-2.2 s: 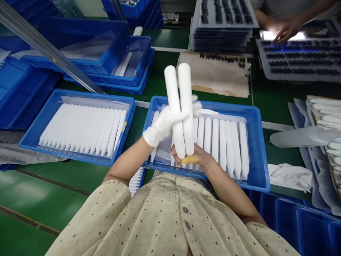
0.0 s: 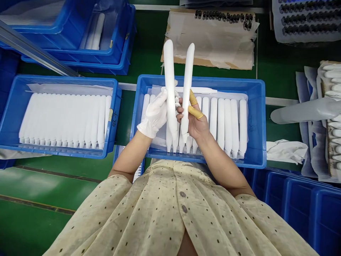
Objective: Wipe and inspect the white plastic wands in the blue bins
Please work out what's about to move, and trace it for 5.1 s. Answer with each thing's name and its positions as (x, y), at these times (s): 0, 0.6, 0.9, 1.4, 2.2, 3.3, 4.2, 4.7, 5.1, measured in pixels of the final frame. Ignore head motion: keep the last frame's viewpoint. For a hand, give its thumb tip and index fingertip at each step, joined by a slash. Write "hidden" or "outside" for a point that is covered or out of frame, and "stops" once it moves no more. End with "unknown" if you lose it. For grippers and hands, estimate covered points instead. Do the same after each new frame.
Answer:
white plastic wand: (170, 91) (163, 84) (158, 85) (151, 112) (155, 125) stops
white plastic wand: (187, 91) (183, 88) (183, 93) (188, 84) (175, 92) (170, 100) (168, 118) (164, 124) (163, 125)
left hand: (167, 88)/(178, 85) (170, 95)/(174, 107) (163, 92)/(175, 105) (165, 106)/(159, 90) (160, 91)/(159, 86) (129, 62)/(95, 34) unknown
right hand: (185, 105)/(184, 89) (180, 116)/(178, 102) (183, 115)/(179, 103) (183, 112)/(184, 97) (177, 116)/(175, 105) (174, 121)/(168, 108) (161, 131)/(168, 112) (161, 131)/(165, 117) (168, 95)/(170, 95)

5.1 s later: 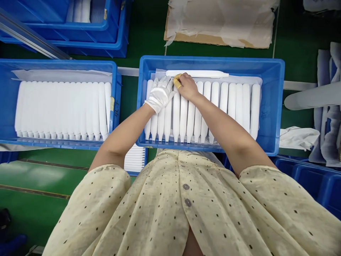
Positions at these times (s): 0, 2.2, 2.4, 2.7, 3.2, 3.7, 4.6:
white plastic wand: (176, 112) (172, 54) (161, 48) (170, 64) (174, 70) (172, 68) (177, 99)
white plastic wand: (184, 112) (188, 57) (191, 46) (198, 68) (198, 79) (190, 71) (211, 89)
left hand: (179, 88)/(176, 82) (194, 82)/(198, 78) (180, 64)/(186, 54) (169, 67)/(177, 56) (171, 74)/(178, 62) (171, 74)/(178, 64) (179, 100)/(173, 92)
right hand: (174, 80)/(175, 81) (185, 104)/(187, 90) (190, 89)/(196, 69) (196, 94)/(191, 78) (197, 91)/(196, 74) (189, 102)/(188, 74) (205, 97)/(206, 91)

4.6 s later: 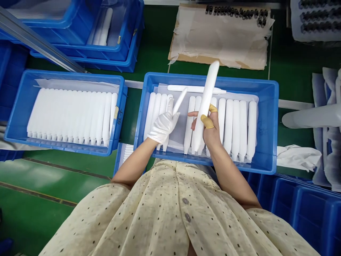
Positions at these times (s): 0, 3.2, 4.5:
white plastic wand: (175, 111) (173, 131) (173, 131)
white plastic wand: (206, 105) (180, 132) hidden
white plastic wand: hidden (174, 117) (176, 90)
white plastic wand: hidden (186, 113) (190, 90)
left hand: (178, 113)/(172, 105) (181, 57)/(180, 73) (196, 99)/(199, 94)
right hand: (200, 113)/(202, 107) (192, 162)/(182, 149) (179, 118)/(183, 115)

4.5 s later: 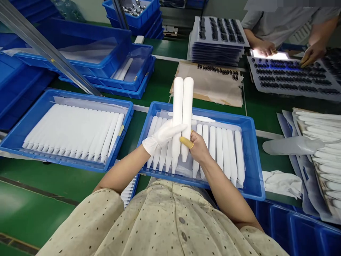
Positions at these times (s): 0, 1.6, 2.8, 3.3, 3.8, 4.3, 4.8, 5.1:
white plastic wand: (177, 117) (182, 115) (174, 122) (176, 124) (170, 127) (171, 128) (169, 134) (169, 134)
white plastic wand: (187, 118) (188, 120) (191, 120) (185, 122) (181, 128) (182, 129) (193, 145) (185, 146)
left hand: (192, 125)/(194, 121) (191, 135)/(181, 114) (174, 114)/(179, 111) (177, 117)/(184, 118) (171, 118)/(178, 117) (170, 119)/(180, 118) (168, 123)/(170, 121) (169, 124)/(169, 121)
right hand: (179, 138)/(181, 137) (185, 132)/(181, 130) (189, 131)/(187, 123) (183, 139)/(183, 125) (178, 143)/(178, 126) (178, 139)/(180, 129) (188, 144)/(193, 135) (184, 147)/(189, 135)

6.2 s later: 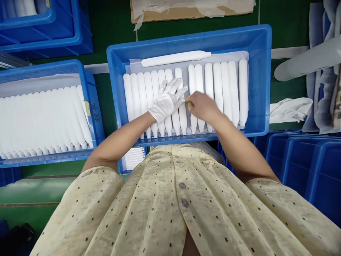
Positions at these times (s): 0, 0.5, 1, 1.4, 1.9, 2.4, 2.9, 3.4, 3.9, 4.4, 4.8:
white plastic wand: (193, 98) (196, 98) (162, 64) (139, 65) (150, 61) (148, 93) (132, 37) (134, 60) (157, 63) (158, 69) (160, 72)
white plastic wand: (200, 97) (204, 98) (182, 61) (152, 60) (170, 54) (168, 80) (166, 29) (173, 48) (174, 58) (175, 57) (173, 60)
left hand: (187, 103)/(188, 90) (188, 93)/(186, 89) (151, 17)/outside (125, 13)/outside (168, 54)/(161, 32) unknown
right hand: (187, 104)/(184, 101) (187, 55)/(187, 60) (199, 103)/(178, 93) (174, 135)/(159, 120) (176, 130)/(168, 121) (186, 142)/(174, 133) (177, 115)/(172, 99) (176, 79)/(171, 65) (178, 75)/(171, 71) (176, 75)/(172, 62) (174, 81)/(172, 62)

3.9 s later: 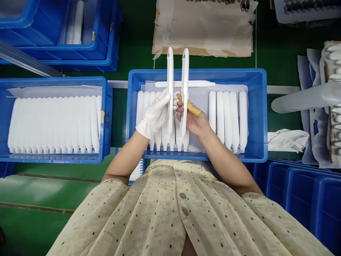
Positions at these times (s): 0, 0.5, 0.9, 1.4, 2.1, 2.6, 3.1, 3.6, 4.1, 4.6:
white plastic wand: (170, 92) (171, 95) (171, 97) (177, 88) (169, 99) (168, 101) (195, 117) (193, 122) (199, 124) (199, 124)
white plastic wand: (185, 92) (186, 91) (184, 93) (188, 98) (202, 94) (202, 92) (209, 113) (208, 110) (220, 91) (219, 68)
white wiping cloth: (288, 141) (288, 141) (288, 141) (288, 141) (288, 141) (288, 141) (288, 141) (288, 141) (288, 141) (284, 135)
left hand: (173, 92)/(177, 88) (170, 92)/(176, 94) (169, 93)/(176, 94) (189, 113)/(186, 95) (170, 91)/(183, 92) (162, 89)/(177, 91) (192, 109)/(192, 100) (195, 123)/(198, 116) (210, 132)/(208, 128) (190, 102)/(198, 119)
right hand: (186, 101)/(180, 97) (184, 102)/(181, 90) (182, 105)/(182, 90) (188, 101)/(187, 90) (188, 104)/(193, 94) (179, 118)/(188, 113) (195, 124)/(202, 118) (207, 114)/(206, 119) (230, 105)/(232, 100) (282, 131)/(284, 138)

